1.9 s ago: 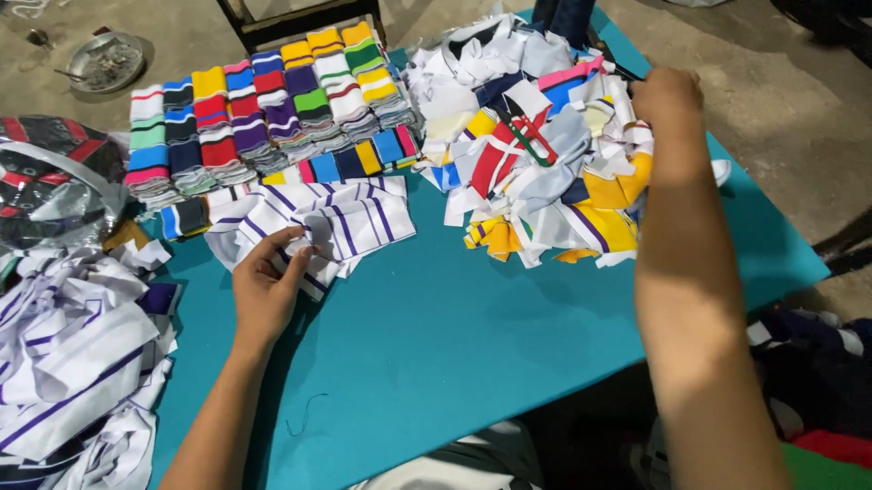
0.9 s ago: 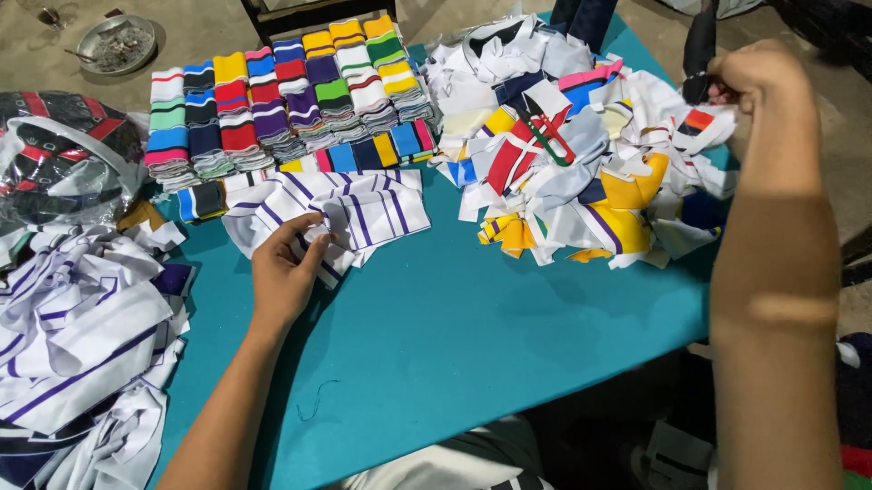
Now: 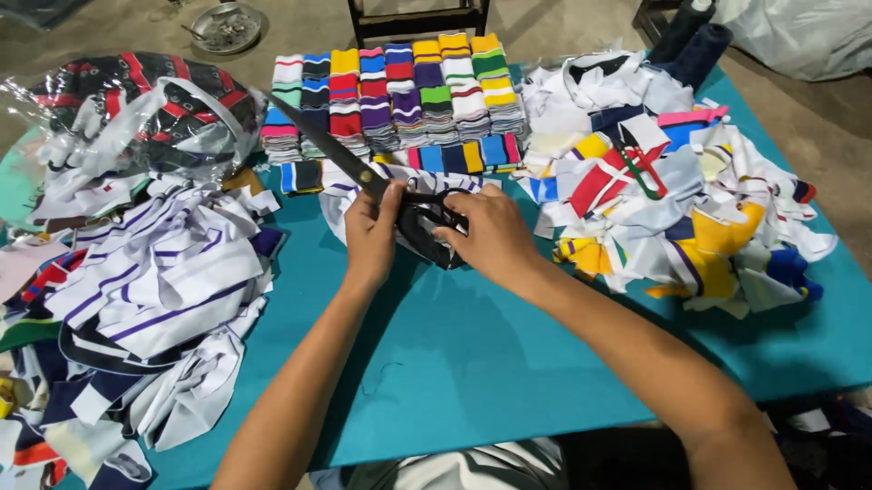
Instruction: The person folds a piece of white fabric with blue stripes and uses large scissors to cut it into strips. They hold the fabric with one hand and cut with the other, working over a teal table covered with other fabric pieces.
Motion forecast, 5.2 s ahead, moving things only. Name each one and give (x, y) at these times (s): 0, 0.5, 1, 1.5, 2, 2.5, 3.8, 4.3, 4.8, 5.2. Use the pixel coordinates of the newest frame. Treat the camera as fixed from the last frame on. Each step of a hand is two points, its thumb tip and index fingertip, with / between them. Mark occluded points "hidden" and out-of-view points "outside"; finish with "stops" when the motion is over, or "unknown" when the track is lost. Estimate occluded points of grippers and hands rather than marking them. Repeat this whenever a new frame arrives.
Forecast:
large black scissors: (373, 182) (394, 183) (407, 198) (470, 174) (470, 172) (448, 189) (423, 220) (430, 198) (426, 204) (418, 234)
white fabric piece with blue-purple stripes: (416, 188) (416, 188) (421, 194) (397, 209) (400, 210) (399, 207) (379, 198) (380, 203) (373, 186) (363, 181)
left hand: (396, 184)/(406, 188) (415, 193)/(431, 188) (356, 174)/(373, 157) (354, 194)/(328, 189) (385, 210)/(367, 237) (362, 163)/(368, 185) (287, 157)/(277, 145) (354, 191)/(338, 235) (296, 125)/(303, 129) (317, 122)/(302, 125)
right hand: (441, 229)/(448, 202) (469, 222)/(441, 229) (434, 293)/(425, 233) (468, 228)/(455, 214) (501, 217)/(451, 202) (476, 231)/(436, 222) (444, 268)/(434, 251) (466, 249)/(451, 263) (464, 244)/(451, 267) (463, 281)/(454, 299)

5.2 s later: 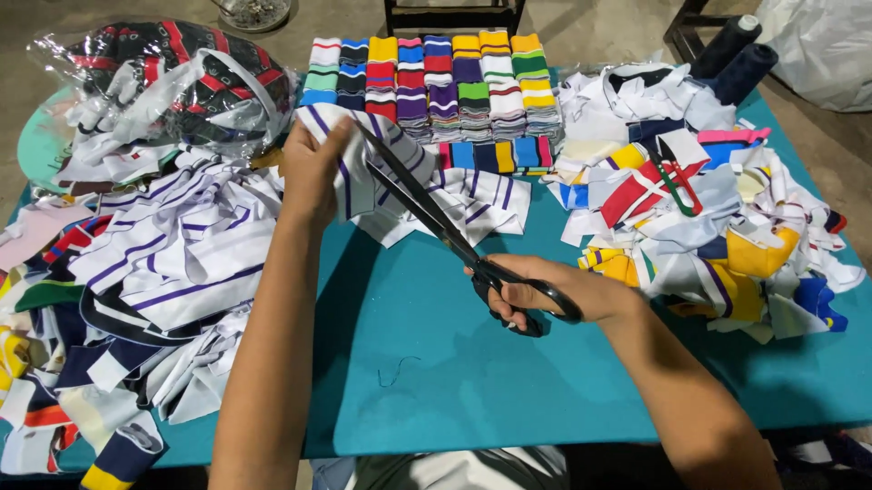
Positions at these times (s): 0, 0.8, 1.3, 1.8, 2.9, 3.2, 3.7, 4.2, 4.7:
large black scissors: (450, 234) (442, 209) (435, 230) (428, 184) (435, 201) (434, 201) (430, 196) stops
white fabric piece with blue-purple stripes: (395, 177) (402, 168) (385, 184) (384, 153) (389, 169) (386, 167) (389, 165) stops
left hand: (356, 114)/(340, 117) (401, 151)/(365, 117) (323, 128)/(341, 148) (348, 66)/(331, 44) (407, 166)/(366, 115) (392, 165)/(352, 106) (380, 158)/(343, 99) (377, 152)/(341, 97) (376, 152)/(335, 95)
right hand: (494, 286)/(480, 302) (461, 282)/(446, 272) (458, 273)/(462, 306) (466, 262)/(421, 222) (465, 259)/(463, 278) (462, 258)/(449, 257) (451, 244)/(441, 244) (446, 249)/(437, 243) (445, 257)/(440, 244)

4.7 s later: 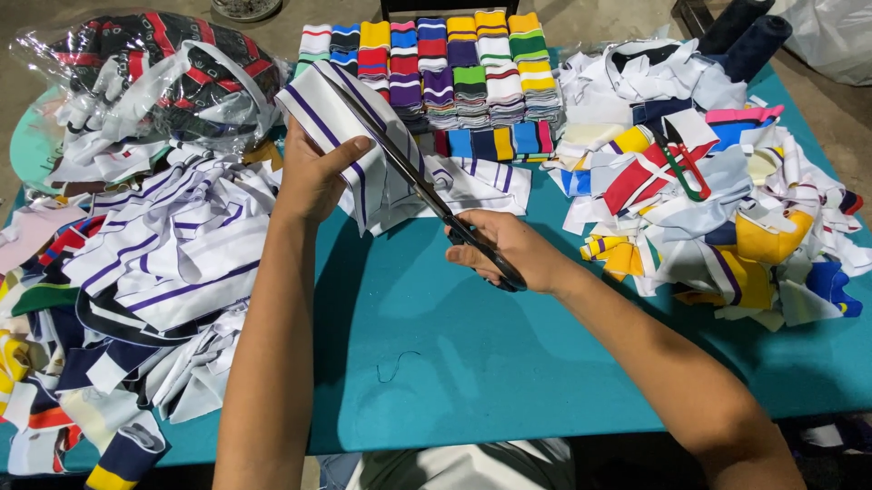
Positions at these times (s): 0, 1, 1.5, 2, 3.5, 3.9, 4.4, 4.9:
large black scissors: (424, 188) (426, 189) (428, 190) (428, 191) (434, 198) (438, 205) (441, 198) (452, 191)
white fabric piece with blue-purple stripes: (381, 152) (381, 150) (384, 148) (384, 149) (382, 164) (384, 166) (393, 145) (407, 159)
left hand: (372, 145)/(328, 87) (375, 147)/(328, 84) (378, 149)/(334, 84) (379, 150)/(337, 90) (348, 110)/(335, 104) (352, 104)/(335, 98) (397, 146)/(363, 94) (395, 125)/(376, 76)
right hand: (445, 252)/(440, 239) (446, 255)/(446, 242) (447, 257)/(449, 248) (447, 258)/(447, 250) (459, 254)/(473, 275) (464, 255)/(478, 284) (477, 254)/(478, 276) (488, 260)/(451, 236)

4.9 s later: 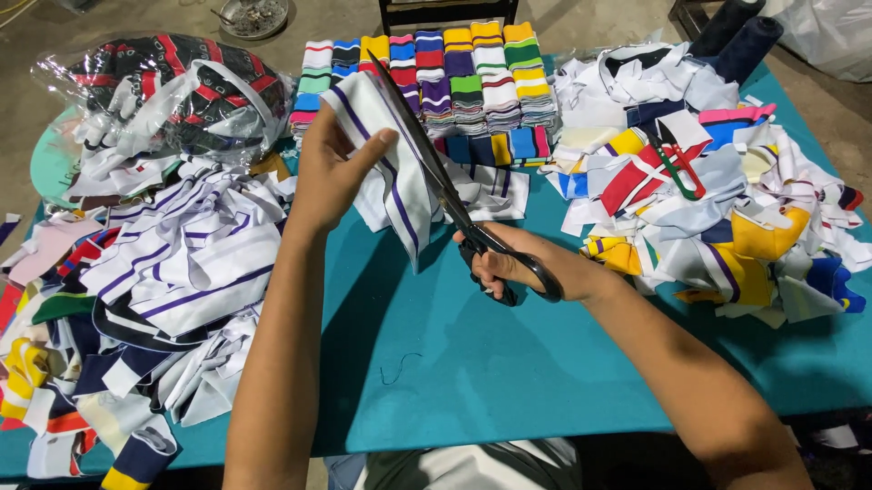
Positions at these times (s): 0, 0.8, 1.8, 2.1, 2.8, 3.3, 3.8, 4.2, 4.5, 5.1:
large black scissors: (448, 196) (445, 194) (438, 195) (438, 194) (439, 193) (439, 192) (440, 190) (439, 189) (441, 189) (469, 200)
white fabric piece with blue-purple stripes: (405, 166) (396, 143) (392, 146) (392, 146) (391, 147) (391, 146) (389, 144) (389, 145) (389, 145) (388, 163)
left hand: (392, 135)/(373, 88) (391, 149)/(357, 89) (383, 156)/(356, 96) (381, 155)/(354, 94) (375, 153)/(346, 92) (376, 153)/(345, 94) (376, 154)/(341, 85) (377, 155)/(343, 87) (379, 159)/(347, 97) (355, 135)/(324, 85)
right hand: (484, 262)/(449, 240) (470, 263)/(446, 240) (474, 271)/(444, 245) (477, 271)/(444, 247) (467, 268)/(453, 249) (465, 265)/(455, 253) (464, 261)/(459, 253) (464, 259)/(460, 252) (460, 262)/(467, 257) (527, 257)/(477, 255)

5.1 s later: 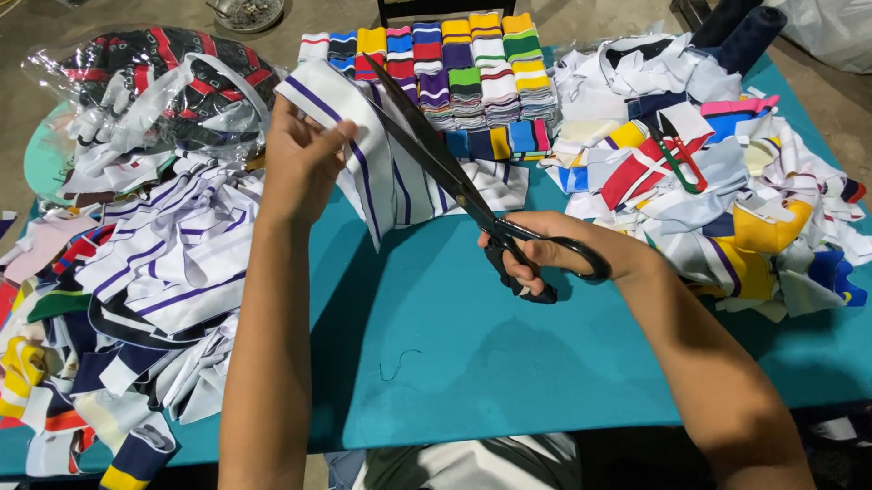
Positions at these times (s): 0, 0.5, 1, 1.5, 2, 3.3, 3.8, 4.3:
large black scissors: (467, 195) (463, 214) (455, 204) (452, 215) (453, 199) (444, 192) (445, 193) (445, 185)
white fabric piece with blue-purple stripes: (386, 157) (385, 170) (392, 158) (404, 192) (404, 169) (393, 158) (390, 149) (395, 144)
left hand: (351, 128)/(320, 78) (336, 114)/(337, 112) (394, 164)/(344, 67) (355, 118)/(365, 146) (386, 135)/(379, 105) (382, 135)/(341, 83) (409, 169)/(361, 80) (420, 183)/(375, 82)
right hand: (526, 251)/(476, 250) (505, 253)/(514, 280) (493, 247)/(497, 277) (481, 260)/(498, 284) (483, 254)/(497, 277) (479, 271)/(448, 235) (465, 265)/(444, 238) (462, 269)/(444, 231)

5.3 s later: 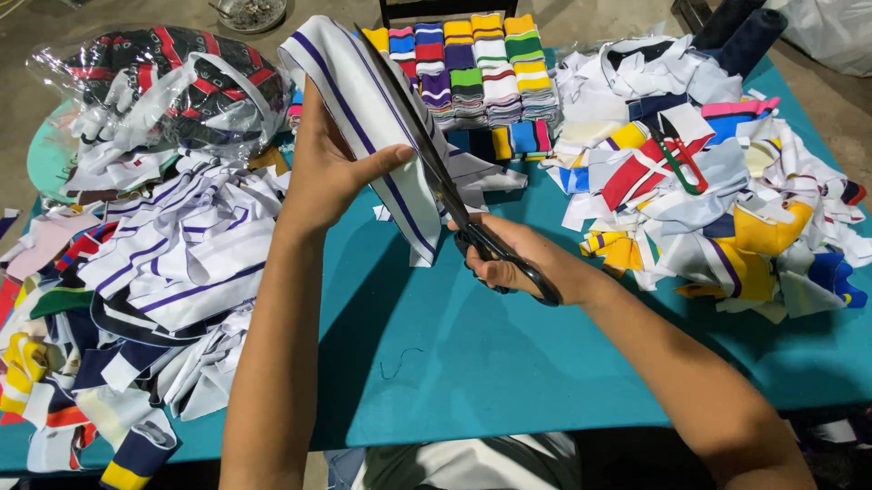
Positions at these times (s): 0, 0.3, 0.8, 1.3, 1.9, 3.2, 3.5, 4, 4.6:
left hand: (406, 147)/(341, 52) (405, 152)/(341, 56) (401, 150)/(345, 62) (398, 153)/(337, 59) (398, 152)/(329, 56) (400, 160)/(331, 60) (414, 172)/(357, 65) (429, 189)/(379, 71) (425, 189)/(376, 72)
right hand: (485, 273)/(444, 228) (482, 275)/(444, 227) (479, 274)/(446, 231) (482, 276)/(445, 233) (474, 275)/(450, 241) (464, 274)/(451, 246) (476, 276)/(449, 240) (487, 274)/(446, 234) (479, 266)/(446, 245)

